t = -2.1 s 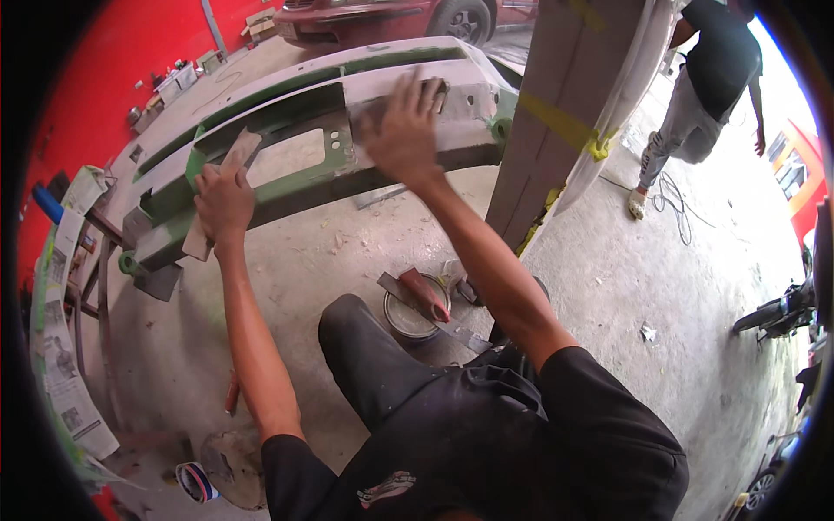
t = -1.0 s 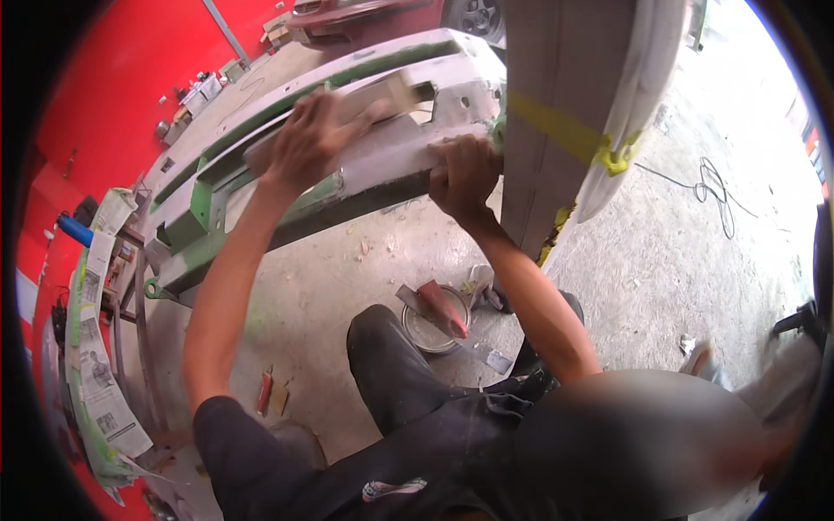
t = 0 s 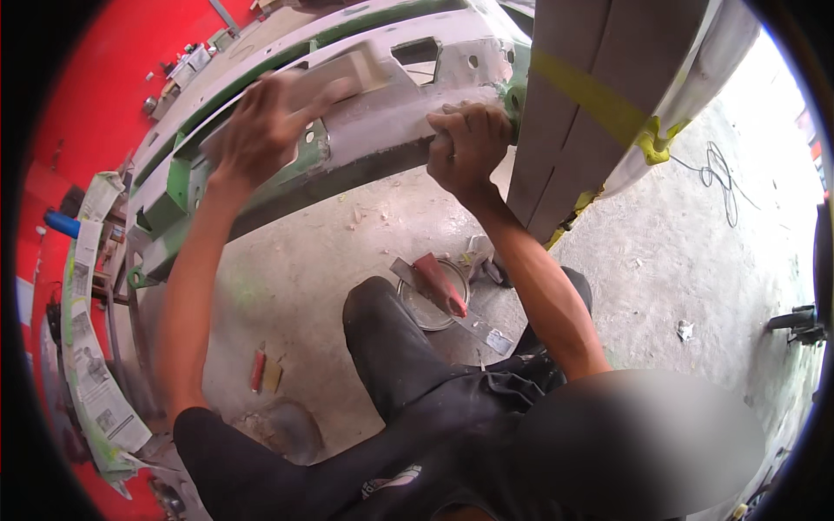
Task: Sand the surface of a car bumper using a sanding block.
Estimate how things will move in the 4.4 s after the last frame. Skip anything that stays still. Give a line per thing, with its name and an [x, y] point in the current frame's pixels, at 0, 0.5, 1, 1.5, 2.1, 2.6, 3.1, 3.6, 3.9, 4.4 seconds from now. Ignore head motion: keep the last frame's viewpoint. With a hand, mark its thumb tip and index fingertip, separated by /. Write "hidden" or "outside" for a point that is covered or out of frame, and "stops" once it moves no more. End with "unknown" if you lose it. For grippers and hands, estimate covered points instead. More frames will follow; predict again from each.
long tan sanding block: [300, 99] [309, 100] [273, 77] [327, 77] [297, 68] [309, 49] [344, 61] [311, 59] [337, 65] [358, 34]
left hand: [303, 103]/[357, 79] [311, 105]/[357, 72] [280, 86]/[300, 49] [333, 85]/[364, 49] [312, 72]/[330, 36] [335, 48]/[348, 29] [345, 69]/[365, 44] [347, 54]/[359, 33] [357, 65]/[364, 45] [393, 36]/[398, 24]
right hand: [434, 133]/[428, 124] [426, 133]/[421, 120] [432, 131]/[424, 117] [433, 134]/[422, 121] [418, 129]/[415, 115] stops

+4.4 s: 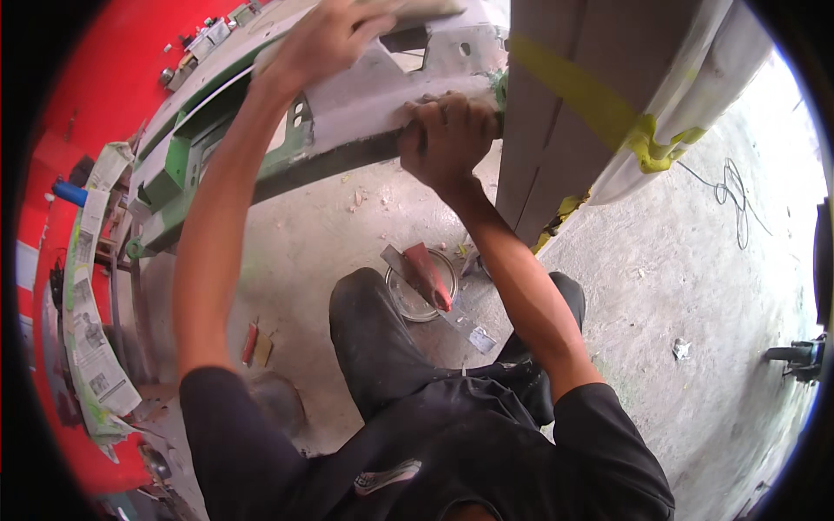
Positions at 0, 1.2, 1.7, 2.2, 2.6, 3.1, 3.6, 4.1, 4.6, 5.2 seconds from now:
long tan sanding block: [365, 18] [409, 22] [450, 28] [428, 24] [428, 22] [444, 23] [406, 26] [399, 7] [396, 13] [389, 15]
left hand: [400, 21]/[407, 10] [467, 11]/outside [479, 17]/[505, 4] [478, 14]/outside [472, 8]/outside [472, 20]/[498, 5] [433, 30]/[458, 9] outside outside outside/[361, 2]
right hand: [419, 117]/[419, 108] [422, 111]/[426, 107] [427, 115]/[428, 106] [424, 116]/[427, 106] [415, 118]/[418, 109] [426, 119]/[432, 110] [424, 116]/[429, 106] [433, 113]/[437, 103] [400, 13]/outside [403, 13]/outside

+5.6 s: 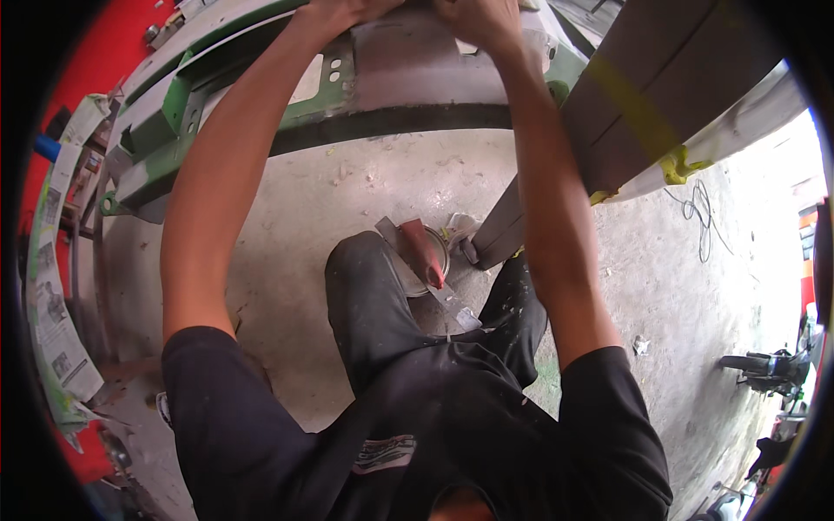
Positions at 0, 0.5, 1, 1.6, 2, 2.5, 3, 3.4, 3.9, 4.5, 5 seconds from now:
long tan sanding block: [424, 3] outside outside outside outside [414, 7] outside outside outside [430, 16] outside
left hand: outside outside outside outside outside outside outside outside outside outside/[398, 1] [473, 1]/outside
right hand: [426, 1]/outside [420, 4]/outside [439, 6]/outside outside outside [417, 11]/outside [414, 8]/outside [428, 19]/outside [438, 9]/outside [441, 23]/outside [488, 8]/outside

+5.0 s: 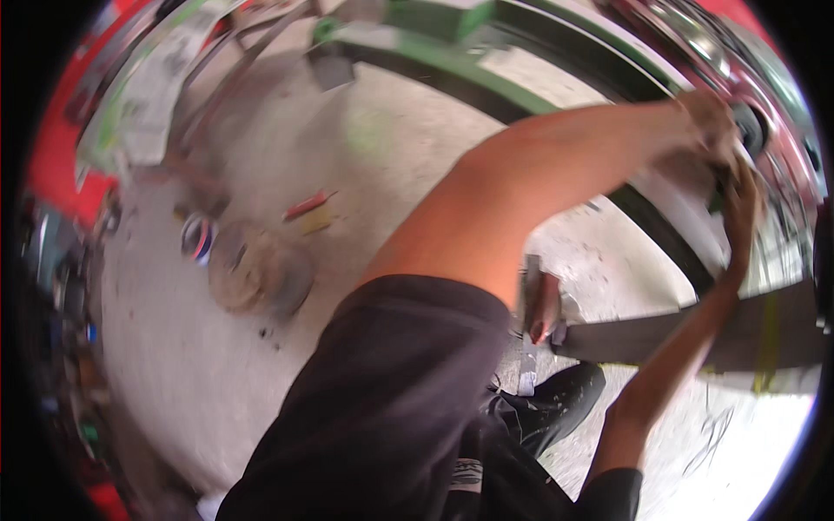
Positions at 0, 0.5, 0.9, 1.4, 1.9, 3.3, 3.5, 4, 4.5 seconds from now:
long tan sanding block: [730, 150] [718, 141] [707, 139] [707, 134] [705, 124] [554, 52] [553, 55] [571, 50] [550, 43]
left hand: [722, 157]/[715, 143] [717, 121]/[703, 114] [711, 116]/[688, 109] [707, 108]/[681, 101] [707, 102]/[681, 97] [517, 73]/[505, 28] [516, 78]/[503, 32] [539, 65]/[522, 30] [523, 59]/[510, 26]
right hand: [726, 170]/[734, 149] [719, 152]/[729, 133] [705, 151]/[717, 131] [699, 143]/[713, 127] [703, 142]/[715, 124] [677, 385]/[693, 357] [680, 388]/[688, 367] [708, 217]/[744, 213] [652, 97]/[663, 85]

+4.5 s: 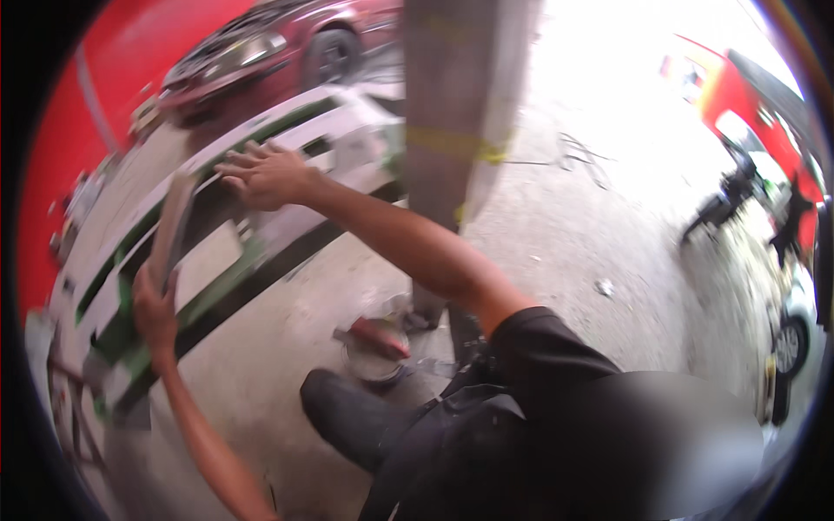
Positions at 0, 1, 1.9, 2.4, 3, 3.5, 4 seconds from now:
long tan sanding block: [169, 234] [167, 235] [132, 262] [125, 283] [164, 235] [302, 183] [319, 172]
left hand: [172, 269]/[146, 259] [172, 266]/[149, 261] [141, 305]/[116, 291] [139, 331]/[108, 319] [169, 265]/[143, 241] [291, 214]/[292, 174] [310, 192]/[327, 165]
right hand: [234, 175]/[235, 150] [209, 331]/[206, 297] [463, 265]/[434, 238] [459, 262]/[442, 240] [431, 237]/[422, 230] [342, 222]/[336, 188] [353, 242]/[339, 211]

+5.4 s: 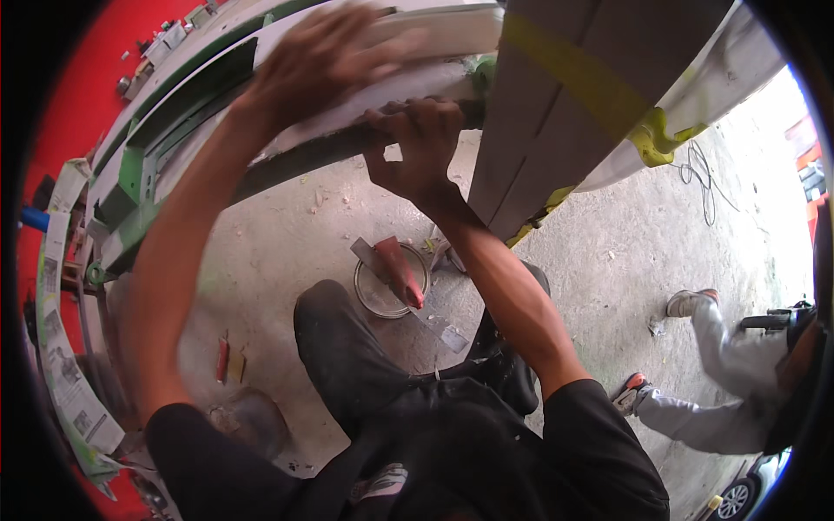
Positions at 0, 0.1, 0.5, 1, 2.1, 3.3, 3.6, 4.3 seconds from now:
long tan sanding block: [404, 43] [342, 65] [332, 71] [388, 45] [307, 65] [324, 79] [366, 62] [430, 43]
left hand: [376, 68]/[419, 40] [322, 85]/[357, 57] [330, 92]/[360, 62] [361, 78]/[393, 44] [306, 91]/[325, 56] [329, 90]/[345, 76] [363, 81]/[388, 63] [417, 70]/[443, 49]
right hand: [369, 138]/[365, 117] [368, 136]/[365, 117] [367, 136]/[366, 118] [365, 137]/[361, 118] [354, 139]/[349, 118] [384, 127]/[377, 112] [390, 128]/[382, 110] [373, 138]/[367, 118]

